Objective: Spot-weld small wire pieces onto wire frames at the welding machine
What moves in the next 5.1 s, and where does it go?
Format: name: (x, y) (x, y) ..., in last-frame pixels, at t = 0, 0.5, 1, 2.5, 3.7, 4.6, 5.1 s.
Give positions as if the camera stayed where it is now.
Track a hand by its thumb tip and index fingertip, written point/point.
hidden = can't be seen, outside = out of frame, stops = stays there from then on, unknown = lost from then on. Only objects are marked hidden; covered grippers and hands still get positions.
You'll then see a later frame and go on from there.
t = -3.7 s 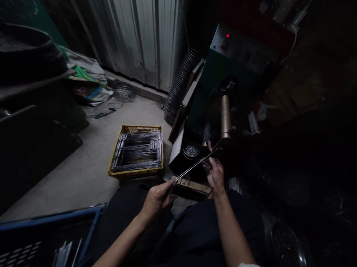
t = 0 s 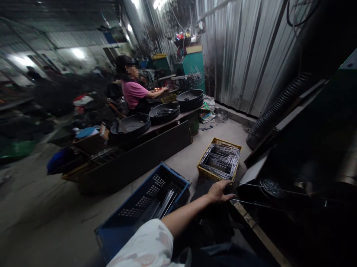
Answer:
rectangular wire frame: (268, 202) (274, 197) (283, 199) (321, 194) (329, 194) (243, 177) (218, 153)
left hand: (235, 199)/(233, 182) (246, 197)/(247, 195) (253, 210)/(254, 208) (278, 201)/(281, 205) (286, 193)/(289, 197) (226, 173)/(230, 174) (202, 153)/(202, 154)

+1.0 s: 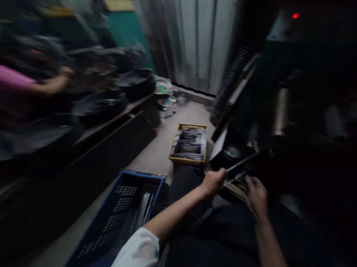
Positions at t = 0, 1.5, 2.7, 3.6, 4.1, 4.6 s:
rectangular wire frame: (244, 163) (266, 150) (270, 148) (212, 156) (187, 139) hidden
left hand: (224, 181)/(225, 178) (241, 165)/(243, 167) (245, 157)/(247, 159) (198, 157)/(201, 157) (171, 144)/(171, 144) unknown
right hand: (246, 172)/(244, 174) (260, 156)/(259, 160) (266, 154)/(263, 160) (223, 200)/(224, 206) (217, 209)/(218, 212) (217, 208)/(217, 207)

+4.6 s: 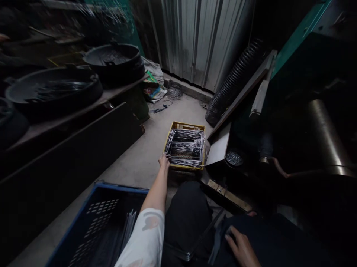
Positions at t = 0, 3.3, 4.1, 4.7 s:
small U-shaped wire piece: hidden outside (306, 241) (268, 190)
right hand: (227, 235)/(224, 231) outside (317, 226)/(317, 228) (279, 183)/(279, 189)

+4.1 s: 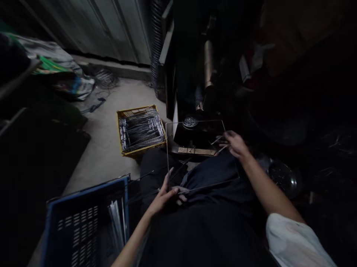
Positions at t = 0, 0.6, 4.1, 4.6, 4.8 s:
small U-shaped wire piece: (220, 144) (203, 129) hidden hidden hidden
right hand: (223, 132)/(225, 134) (207, 120)/(210, 125) (239, 116)/(241, 116) unknown

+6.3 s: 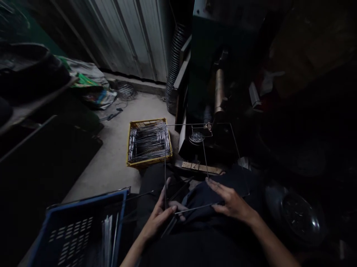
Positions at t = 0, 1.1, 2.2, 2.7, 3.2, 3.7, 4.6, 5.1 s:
rectangular wire frame: (204, 165) (211, 157) (208, 111) (209, 110) (208, 108) (195, 135) hidden hidden
small U-shaped wire piece: (202, 131) (210, 125) (206, 90) (206, 89) (204, 87) (193, 109) hidden hidden
straight wire rod: (205, 159) (214, 158) (208, 112) (208, 112) (208, 112) (199, 137) hidden hidden
left hand: (176, 205)/(167, 183) (183, 190)/(176, 171) (185, 128)/(179, 116) (184, 129)/(179, 116) (185, 130)/(179, 116) (175, 167)/(166, 148) unknown
right hand: (215, 205)/(207, 181) (220, 194)/(214, 171) (214, 133)/(215, 123) (217, 134)/(220, 124) (224, 131)/(233, 122) (232, 145)/(230, 145) (279, 182)/(276, 182) (299, 205)/(298, 206)

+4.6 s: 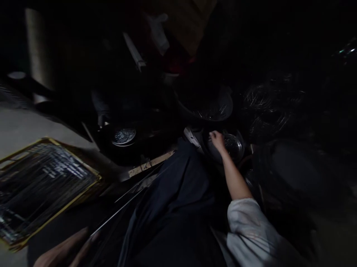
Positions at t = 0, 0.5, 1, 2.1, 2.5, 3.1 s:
rectangular wire frame: hidden hidden (118, 156) (84, 166) (80, 168) (75, 168)
right hand: (210, 136)/(209, 136) (228, 142)/(228, 143) (218, 130)/(218, 131) (98, 145)/(111, 144) (96, 143)/(108, 142) (90, 143)/(103, 142)

